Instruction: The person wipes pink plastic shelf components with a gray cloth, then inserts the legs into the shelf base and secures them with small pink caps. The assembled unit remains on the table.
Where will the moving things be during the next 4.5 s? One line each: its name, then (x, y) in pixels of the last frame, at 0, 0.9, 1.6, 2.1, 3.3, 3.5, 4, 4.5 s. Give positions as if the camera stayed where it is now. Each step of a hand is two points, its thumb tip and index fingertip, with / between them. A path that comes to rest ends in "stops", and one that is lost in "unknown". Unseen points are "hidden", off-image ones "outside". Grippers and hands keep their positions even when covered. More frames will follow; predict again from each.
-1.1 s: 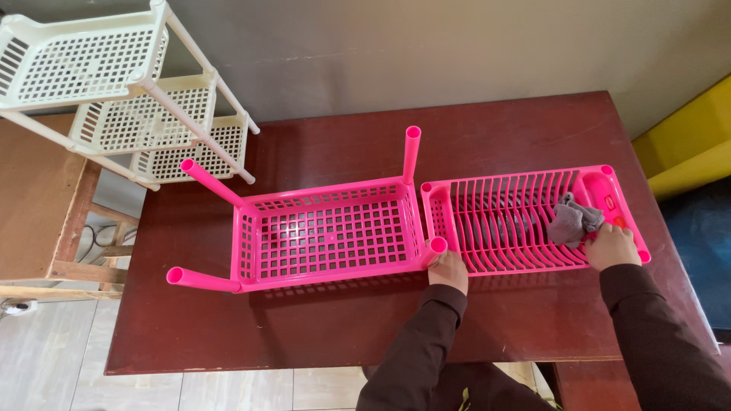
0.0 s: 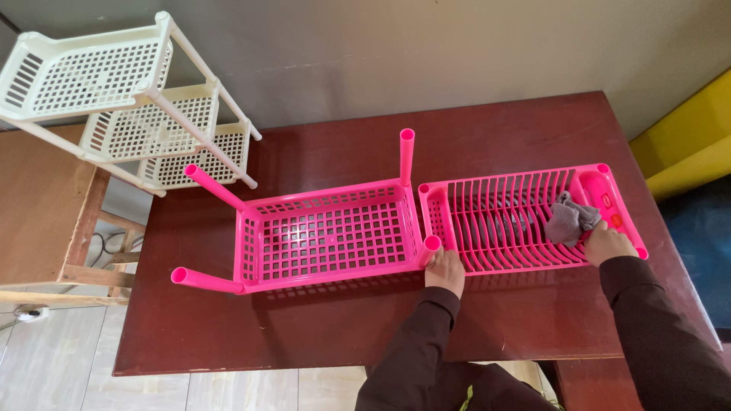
left hand: (452, 263)/(450, 262) (453, 260)/(452, 259) (454, 266)/(457, 259) (461, 273)/(459, 267) (467, 261)/(461, 258) stops
right hand: (587, 232)/(602, 225) (593, 227)/(598, 224) (590, 229)/(601, 217) (579, 236)/(598, 228) (593, 232)/(601, 216) (590, 229)/(599, 219) (582, 239)/(594, 227) (581, 245)/(598, 227)

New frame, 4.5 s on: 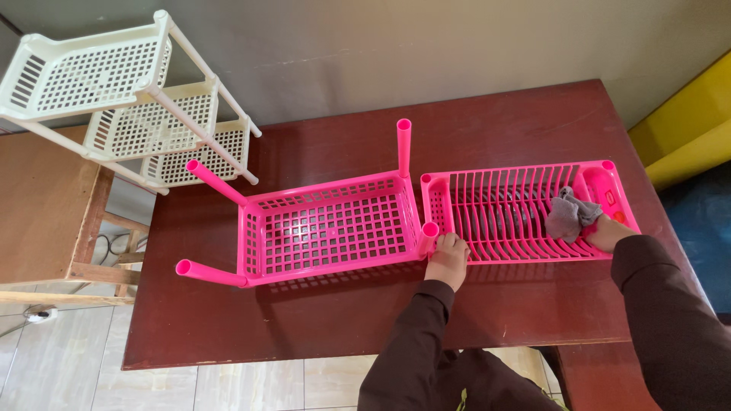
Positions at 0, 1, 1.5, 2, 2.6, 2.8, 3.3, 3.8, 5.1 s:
gray cloth: (571, 216) (571, 216) (571, 216) (571, 216) (571, 216) (571, 216) (571, 216) (524, 208) (530, 251)
bunch of small pink caps: hidden (515, 243) (548, 240) (650, 272) (616, 262) (614, 263) (604, 262) stops
left hand: (468, 251)/(465, 249) (492, 233)/(506, 225) (527, 236)/(512, 209) (546, 267)/(551, 234) (528, 260)/(544, 245) (527, 260)/(542, 244) (493, 263)/(485, 241) (485, 266)/(474, 253) (513, 263)/(502, 255)
right hand: (582, 234)/(599, 216) (525, 242)/(514, 232) (549, 241)/(543, 233) (632, 280)/(636, 268) (600, 276)/(616, 257) (594, 275)/(613, 257) (597, 232)/(623, 211) (528, 223)/(529, 205) (555, 232)/(546, 210)

